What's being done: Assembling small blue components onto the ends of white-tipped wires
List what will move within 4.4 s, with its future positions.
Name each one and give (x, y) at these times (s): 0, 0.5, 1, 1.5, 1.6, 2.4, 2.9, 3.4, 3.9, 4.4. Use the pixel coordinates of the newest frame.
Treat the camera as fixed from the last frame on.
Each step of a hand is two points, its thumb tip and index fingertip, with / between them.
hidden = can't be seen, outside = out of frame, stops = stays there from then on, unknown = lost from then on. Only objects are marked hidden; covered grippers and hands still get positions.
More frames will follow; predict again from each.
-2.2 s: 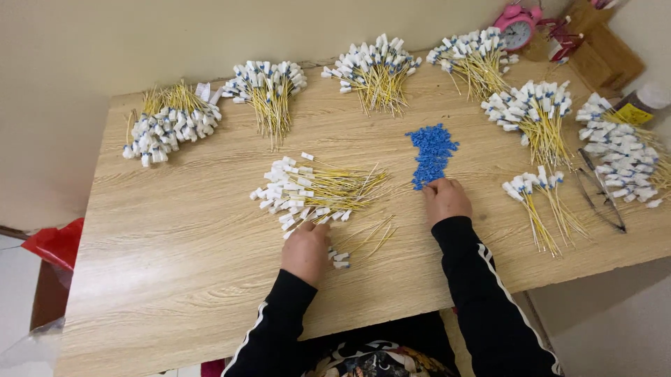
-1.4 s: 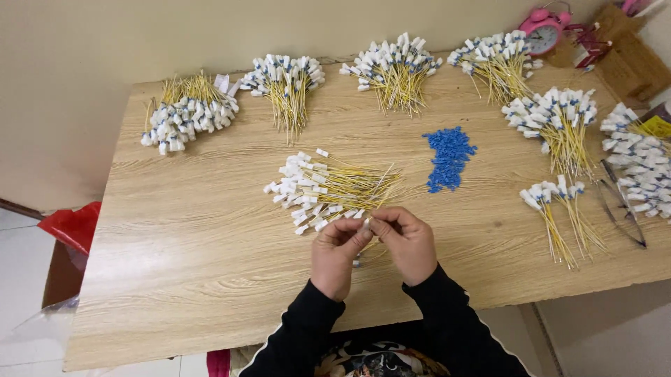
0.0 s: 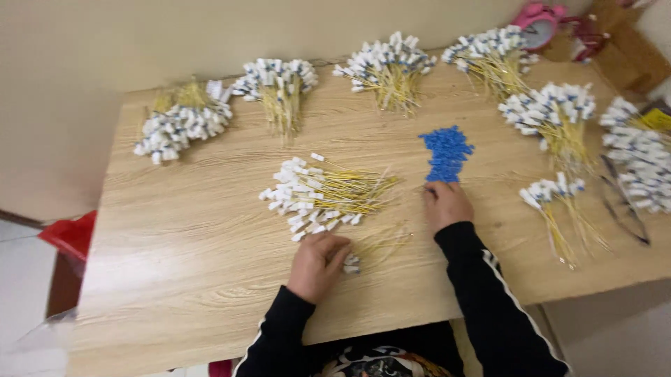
white-tipped yellow wire: (317, 157) (327, 169) (338, 181) (350, 194) (356, 206) (363, 226) (363, 230) (345, 253) hidden hidden
left hand: (348, 248)/(348, 240) (315, 152)/(320, 145) (310, 151)/(310, 149) (345, 196)/(347, 188) (354, 211)/(356, 200) (362, 233)/(365, 220) (359, 232)/(363, 220) (340, 249)/(339, 242) (289, 185)/(291, 173) (290, 184)/(291, 174)
right hand: (427, 193)/(427, 187) (424, 194)/(427, 193) (434, 191)/(436, 191) (393, 204)/(393, 199) (381, 210)/(382, 203) (373, 224)/(368, 219) (372, 232)/(366, 224) (416, 182)/(426, 180) (415, 188)/(421, 189) (421, 213)/(412, 205)

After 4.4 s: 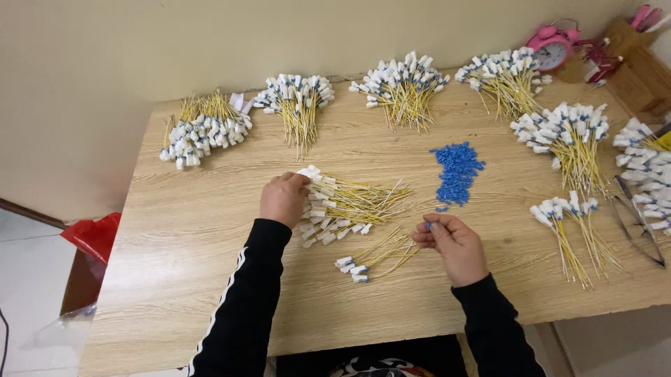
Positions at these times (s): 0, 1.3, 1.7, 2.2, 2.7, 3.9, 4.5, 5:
white-tipped yellow wire: (308, 182) (377, 235) (375, 233) (371, 230) (360, 262) hidden hidden hidden
small blue component: (428, 225) (381, 232) (378, 235) (373, 234) hidden hidden hidden hidden
small blue component: hidden hidden hidden hidden hidden (418, 222) (402, 226) (371, 224)
left hand: (306, 192)/(308, 183) (368, 237)/(379, 227) (366, 235)/(378, 226) (366, 230)/(377, 224) (361, 252)/(363, 248) (301, 206)/(302, 198) (323, 216)/(322, 206) (374, 243)/(365, 224)
right hand: (434, 225)/(426, 216) (385, 231)/(385, 224) (381, 237)/(378, 224) (383, 243)/(376, 226) (434, 209)/(440, 201) (419, 225)/(420, 216) (403, 229)/(402, 220) (374, 229)/(372, 220)

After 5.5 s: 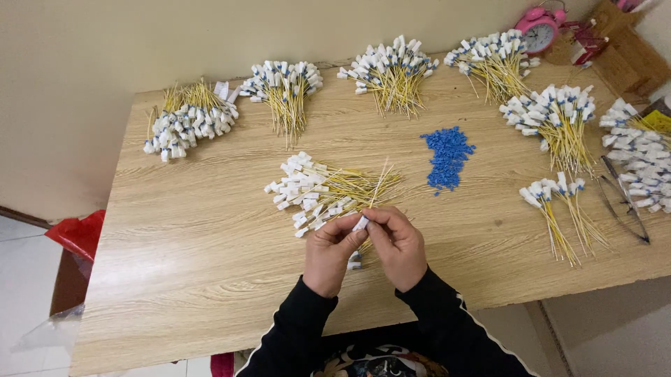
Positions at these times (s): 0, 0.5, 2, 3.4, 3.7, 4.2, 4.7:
white-tipped yellow wire: hidden hidden (291, 202) (353, 226) (355, 225) (349, 233) (338, 238)
left hand: (369, 231)/(362, 214) (365, 230)/(359, 214) (291, 211)/(290, 204) (362, 232)/(356, 215) (361, 231)/(356, 216) (351, 238)/(351, 225) (335, 236)/(336, 225)
right hand: (371, 224)/(365, 211) (382, 222)/(371, 211) (438, 193)/(445, 196) (363, 222)/(360, 213) (365, 229)/(358, 214) (443, 200)/(447, 195) (448, 187)/(455, 190)

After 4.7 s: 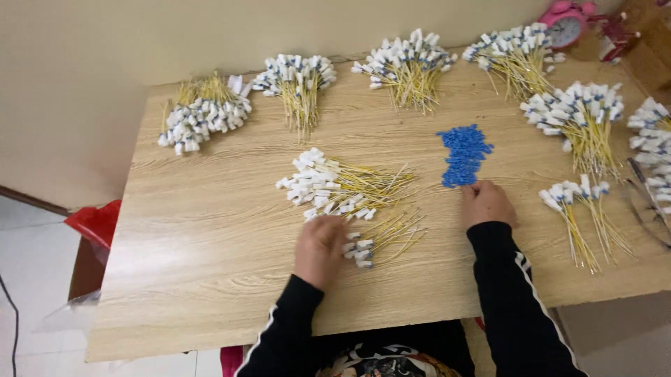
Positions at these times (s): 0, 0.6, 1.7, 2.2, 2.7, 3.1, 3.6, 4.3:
white-tipped yellow wire: hidden hidden (326, 198) (358, 207) (358, 204) (366, 212) stops
left hand: (347, 234)/(349, 223) (326, 195)/(325, 185) (332, 200)/(326, 189) (347, 203)/(357, 200) (349, 207)/(355, 197) (367, 219)/(361, 205) stops
right hand: (464, 187)/(471, 190) (449, 207)/(449, 199) (378, 212)/(376, 203) (374, 209)/(370, 204) (376, 211)/(373, 204) (377, 208)/(376, 201) (380, 210)/(377, 203) (377, 221)/(373, 212)

